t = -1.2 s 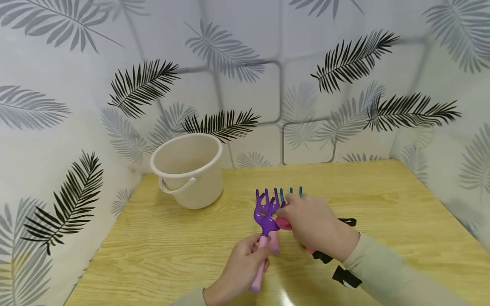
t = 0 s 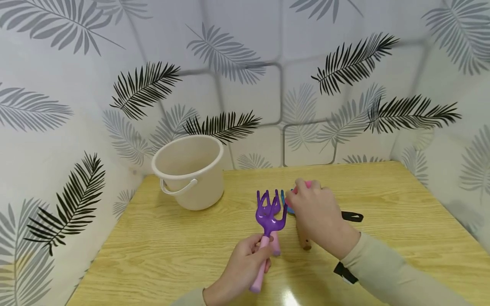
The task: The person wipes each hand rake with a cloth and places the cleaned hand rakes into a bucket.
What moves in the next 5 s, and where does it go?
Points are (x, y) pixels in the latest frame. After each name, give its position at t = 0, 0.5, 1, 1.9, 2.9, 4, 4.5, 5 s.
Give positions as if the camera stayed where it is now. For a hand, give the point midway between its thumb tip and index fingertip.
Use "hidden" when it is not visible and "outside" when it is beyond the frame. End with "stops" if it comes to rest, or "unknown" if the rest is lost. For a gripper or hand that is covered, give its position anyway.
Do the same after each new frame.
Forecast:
purple hand rake with pink handle: (266, 238) (266, 239) (271, 239) (276, 244) (273, 244) (271, 240) stops
pink cloth with black trim: (292, 201) (279, 228) (278, 206) (271, 214) (286, 246) (277, 230) (289, 219) (283, 229)
left hand: (274, 235) (274, 235) (280, 236) (282, 249) (280, 239) (278, 236) stops
right hand: (294, 199) (281, 219) (277, 201) (273, 207) (272, 212) (279, 223) (293, 216) (288, 222)

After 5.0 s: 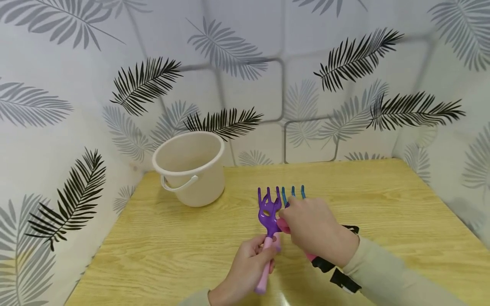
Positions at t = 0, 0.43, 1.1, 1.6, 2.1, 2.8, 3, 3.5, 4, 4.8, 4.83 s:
purple hand rake with pink handle: (269, 238) (269, 239) (271, 243) (268, 240) (267, 239) (277, 250) (275, 246) (267, 241) (261, 234) stops
pink cloth with black trim: (284, 226) (287, 213) (279, 216) (270, 230) (272, 231) (267, 224) (268, 225) (284, 229) (285, 218) (276, 222) (275, 222)
left hand: (277, 236) (278, 236) (279, 239) (277, 238) (276, 238) (284, 247) (282, 246) (274, 238) (265, 228) stops
right hand: (289, 220) (290, 210) (283, 208) (272, 225) (272, 230) (268, 216) (271, 219) (286, 221) (286, 210) (273, 214) (272, 216)

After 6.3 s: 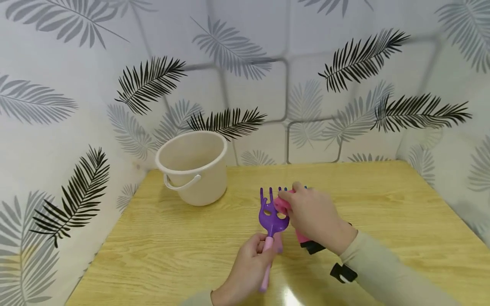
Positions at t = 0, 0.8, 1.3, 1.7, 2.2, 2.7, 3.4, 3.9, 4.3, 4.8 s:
pink cloth with black trim: (284, 206) (278, 208) (271, 231) (271, 208) (267, 224) (273, 218) (287, 212) (278, 228) stops
right hand: (282, 200) (277, 203) (269, 224) (271, 203) (265, 215) (275, 212) (285, 207) (277, 219) stops

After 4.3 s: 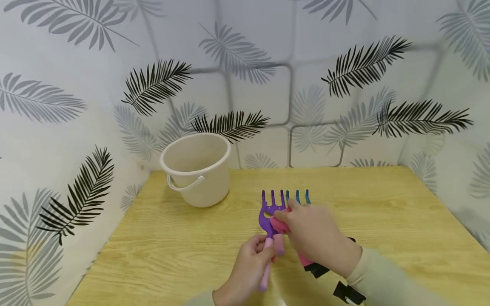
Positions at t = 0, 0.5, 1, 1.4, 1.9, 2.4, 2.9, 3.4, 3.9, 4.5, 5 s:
pink cloth with black trim: (280, 225) (280, 226) (265, 223) (272, 230) (284, 220) (285, 209) (268, 230) (267, 214) (282, 212) (285, 205) (265, 224)
right hand: (278, 218) (279, 218) (266, 215) (274, 222) (282, 213) (283, 203) (268, 226) (268, 211) (279, 206) (280, 201) (267, 218)

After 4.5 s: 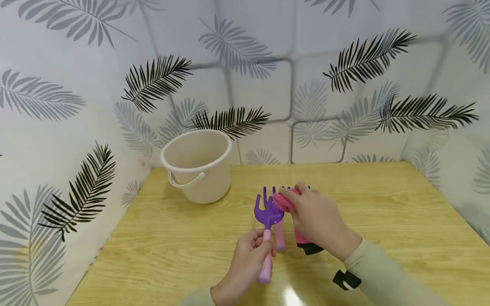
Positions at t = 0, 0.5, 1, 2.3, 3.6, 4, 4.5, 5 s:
purple hand rake with pink handle: (267, 230) (272, 235) (274, 239) (271, 235) (269, 234) (271, 234) (262, 229) (261, 227)
pink cloth with black trim: (286, 202) (266, 220) (263, 225) (274, 217) (283, 220) (287, 207) (281, 217) (276, 225)
left hand: (272, 229) (278, 236) (281, 235) (275, 233) (275, 231) (276, 230) (268, 225) (269, 224)
right hand: (281, 198) (268, 215) (265, 218) (274, 208) (281, 211) (285, 201) (276, 208) (274, 217)

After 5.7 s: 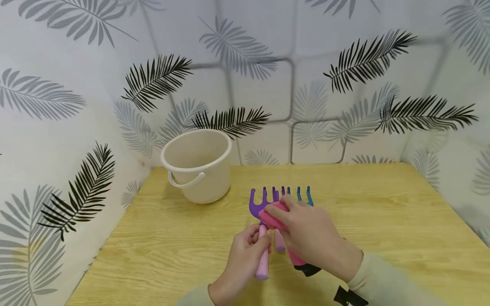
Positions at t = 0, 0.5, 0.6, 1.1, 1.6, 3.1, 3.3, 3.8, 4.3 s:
purple hand rake with pink handle: (263, 228) (270, 232) (271, 235) (273, 236) (276, 238) (271, 233) (274, 234) stops
pink cloth with black trim: (273, 218) (272, 217) (268, 224) (265, 223) (263, 204) (281, 215) (287, 209) (280, 218) (277, 205)
left hand: (271, 224) (277, 230) (278, 232) (281, 236) (283, 238) (277, 231) stops
right hand: (272, 210) (272, 212) (269, 220) (268, 219) (264, 211) (281, 207) (286, 204) (283, 212) (277, 202)

